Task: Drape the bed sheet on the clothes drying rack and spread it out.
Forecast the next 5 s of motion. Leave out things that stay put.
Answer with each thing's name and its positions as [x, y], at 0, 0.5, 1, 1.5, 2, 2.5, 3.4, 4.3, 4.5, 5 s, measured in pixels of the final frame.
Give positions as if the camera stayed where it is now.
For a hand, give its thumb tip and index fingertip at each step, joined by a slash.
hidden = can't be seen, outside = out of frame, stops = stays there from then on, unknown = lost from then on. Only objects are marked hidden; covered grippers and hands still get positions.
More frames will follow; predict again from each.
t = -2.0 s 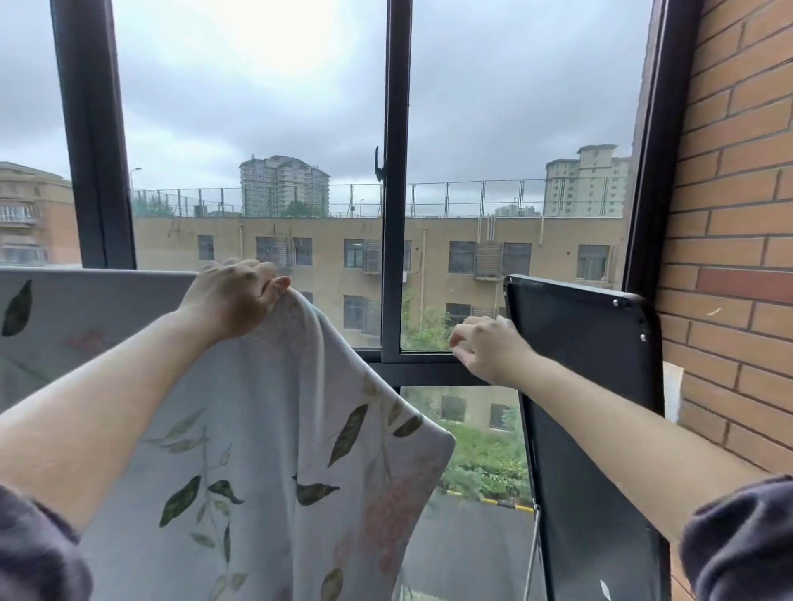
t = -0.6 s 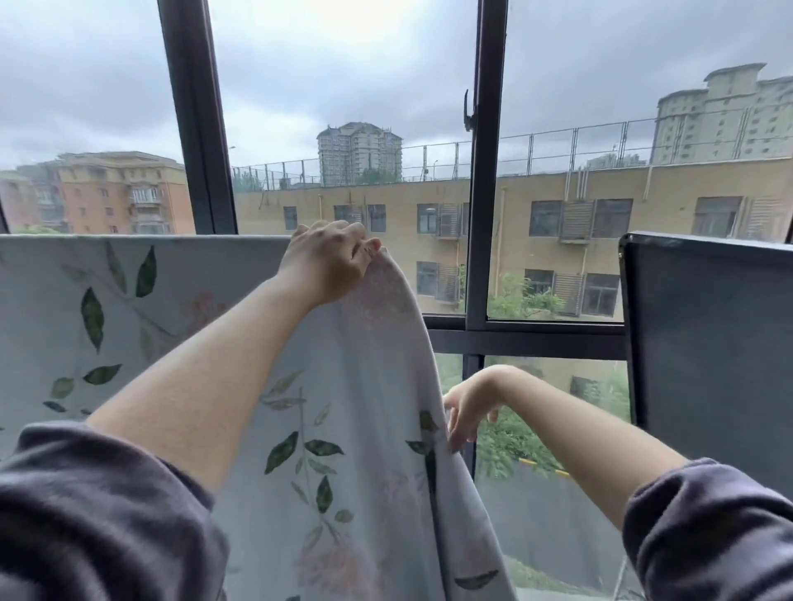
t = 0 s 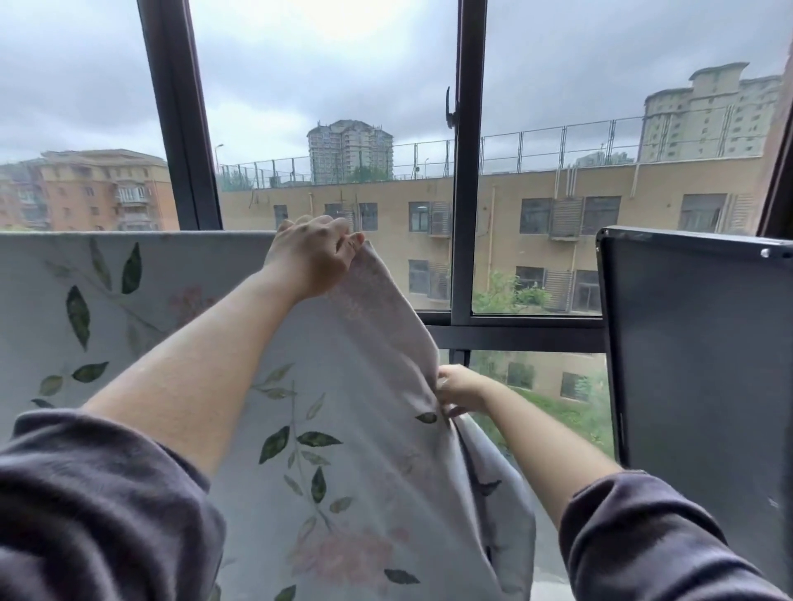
white floral bed sheet: [254, 434] [243, 445] [239, 444] [198, 450] [233, 429] [206, 431] [274, 387] stops
left hand: [358, 230]/[341, 248] [357, 229]/[341, 248] [355, 246]/[343, 239] [365, 487]/[369, 438] [378, 542]/[383, 504] outside outside outside outside outside
right hand: [439, 398]/[429, 396] [392, 392]/[378, 401] [411, 378]/[388, 392] [422, 527]/[426, 544] [451, 547]/[444, 515] outside/[436, 579] outside outside outside outside

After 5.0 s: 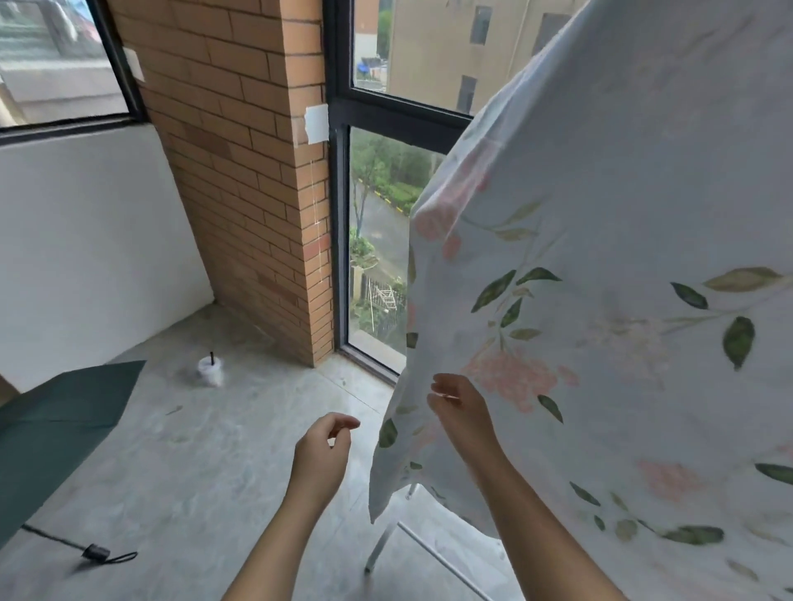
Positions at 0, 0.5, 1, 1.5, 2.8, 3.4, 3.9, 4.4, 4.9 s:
white floral bed sheet: [619, 310] [571, 269] [533, 267] [455, 193] [511, 160] [550, 215] [566, 182] [561, 124] [480, 166]
left hand: [343, 425]/[359, 421] [418, 326]/[416, 323] [365, 276]/[364, 282] [363, 172]/[375, 185] [432, 71]/[456, 37] [420, 22]/[418, 49] outside outside outside
right hand: [428, 394]/[431, 378] [432, 337]/[429, 353] [381, 309]/[372, 306] [408, 297]/[398, 287] [422, 75]/[411, 78] [424, 57]/[423, 51] outside outside [358, 18]/outside

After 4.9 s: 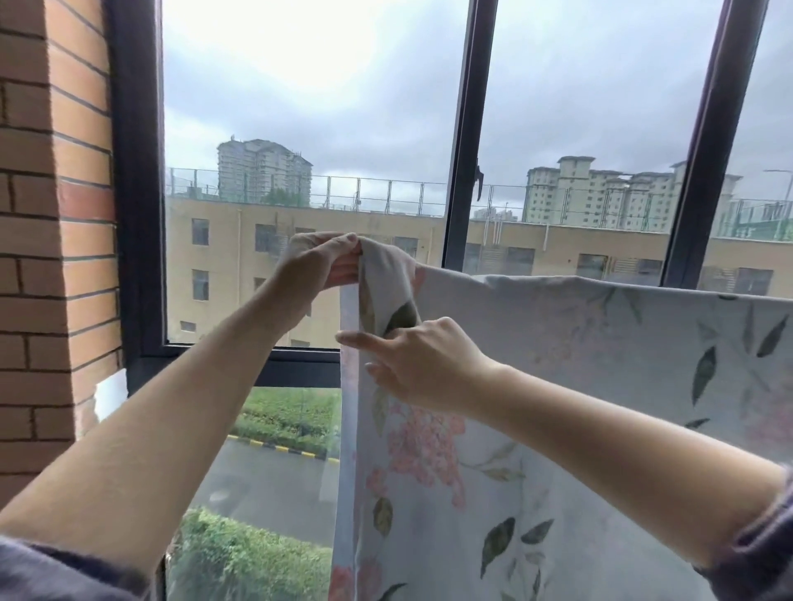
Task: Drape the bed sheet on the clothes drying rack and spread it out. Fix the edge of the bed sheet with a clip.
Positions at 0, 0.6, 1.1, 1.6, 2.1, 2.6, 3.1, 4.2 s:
white floral bed sheet: [582, 483] [614, 498] [651, 476] [630, 472] [622, 483] [672, 500] [658, 500] [653, 499]
large light blue plastic clip: hidden [449, 485] [459, 478] [435, 456] [418, 431] [477, 508] [484, 528] [488, 540]
left hand: [352, 238]/[372, 246] [398, 371]/[417, 350] [468, 508]/[423, 472] [418, 455]/[397, 448] [387, 456]/[386, 432] [436, 510]/[434, 499] [447, 534]/[448, 538] [445, 542]/[453, 550]
right hand: [362, 358]/[344, 331] [508, 360]/[488, 349] [485, 407]/[491, 410] [473, 392]/[471, 401] [454, 433]/[432, 419] [476, 423]/[453, 423] [454, 409]/[429, 412] [445, 426]/[432, 430]

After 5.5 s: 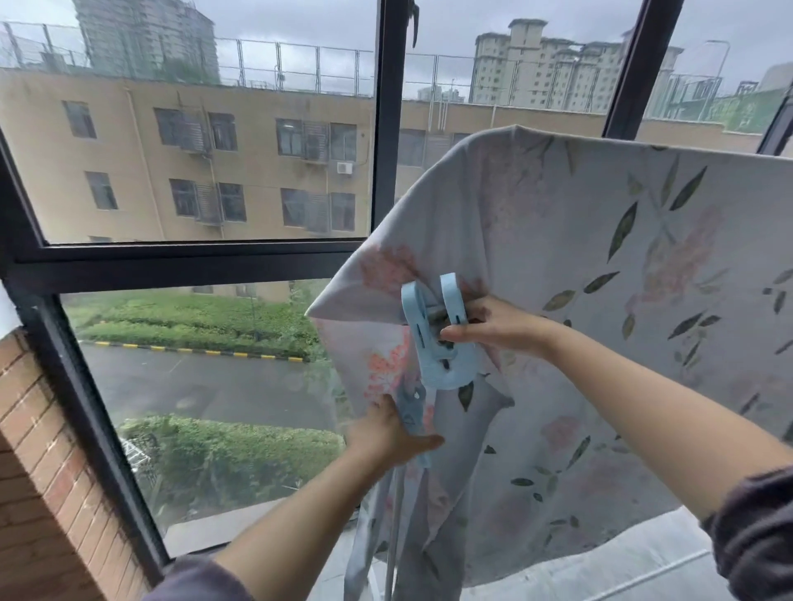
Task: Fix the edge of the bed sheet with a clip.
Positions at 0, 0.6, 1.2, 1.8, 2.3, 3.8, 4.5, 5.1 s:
white floral bed sheet: [582, 372] [573, 322] [526, 334] [527, 335] [521, 345] hidden [529, 370] [511, 312]
large light blue plastic clip: [440, 332] [444, 334] [412, 308] [399, 317] [414, 338] hidden [476, 276] [464, 210]
large light blue plastic clip: [413, 415] [411, 404] [320, 311] [316, 320] [325, 373] [357, 385] [392, 300] [398, 223]
left hand: [438, 438]/[385, 399] [386, 427]/[385, 422] [320, 370]/[313, 335] [323, 366]/[313, 320] [324, 316]/[335, 285] [359, 430]/[354, 389] [239, 133]/[252, 139] [202, 24]/[213, 35]
right hand: [436, 334]/[427, 328] [445, 330]/[434, 323] [408, 307]/[403, 320] [385, 315]/[359, 312] [378, 341]/[354, 330] unknown

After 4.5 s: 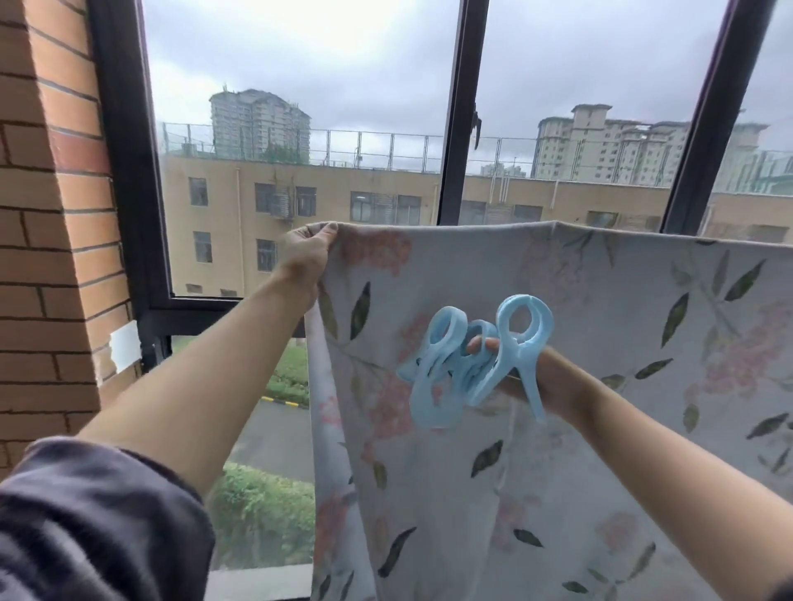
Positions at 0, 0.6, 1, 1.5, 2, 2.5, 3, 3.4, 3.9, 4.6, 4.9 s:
white floral bed sheet: [570, 446] [554, 385] [549, 387] [532, 374] [521, 371] [529, 376] [534, 384] [520, 375] [526, 395] [548, 439] [575, 445]
large light blue plastic clip: [518, 351] [509, 292] [503, 287] [507, 263] [516, 210] [475, 221] [470, 242] [502, 228] [497, 262] [453, 361] [510, 369]
large light blue plastic clip: [440, 367] [447, 311] [447, 313] [446, 279] [468, 259] [453, 280] [455, 298] [458, 271] [447, 299] [415, 399] [467, 406]
left hand: [332, 226]/[341, 231] [318, 155]/[324, 162] [320, 211]/[328, 226] [310, 193]/[315, 196] [298, 215]/[302, 217] [293, 275]/[296, 278] [289, 278]/[291, 281] [281, 200]/[284, 202] [291, 216]/[298, 201] [338, 348]/[325, 348] [379, 340]/[387, 337]
right hand: [466, 340]/[462, 354] [478, 289]/[467, 296] [471, 293]/[460, 298] [477, 267]/[466, 273] [502, 230]/[484, 238] [463, 241]/[461, 251] [461, 255]/[461, 258] [485, 247]/[473, 254] [469, 283]/[464, 286] [437, 371]/[437, 367] [492, 381]/[487, 383]

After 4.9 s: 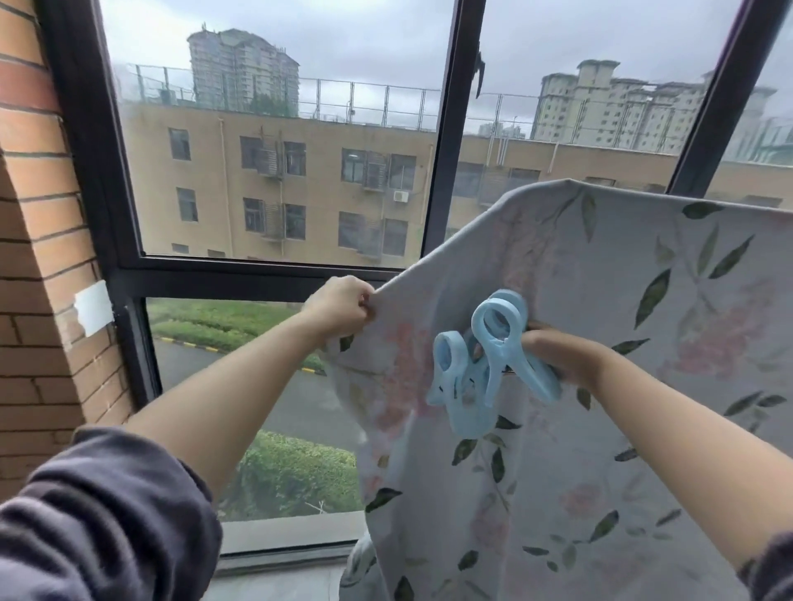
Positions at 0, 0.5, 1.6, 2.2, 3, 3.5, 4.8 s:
white floral bed sheet: [570, 421] [626, 418] [681, 403] outside stops
large light blue plastic clip: [508, 343] [581, 346] [618, 394] [733, 371] outside outside [757, 406]
large light blue plastic clip: [460, 382] [538, 384] [579, 407] [683, 373] [757, 454] [750, 417] [698, 344]
left hand: [367, 309]/[376, 306] [366, 213]/[362, 206] [493, 387]/[477, 338] [610, 361]/[605, 327] [774, 480]/[732, 445] [771, 438]/[764, 436] [745, 375]/[687, 353]
right hand: [488, 356]/[482, 357] [566, 354]/[550, 353] [596, 389]/[594, 395] [717, 364]/[712, 367] outside/[791, 449] outside outside/[763, 388]

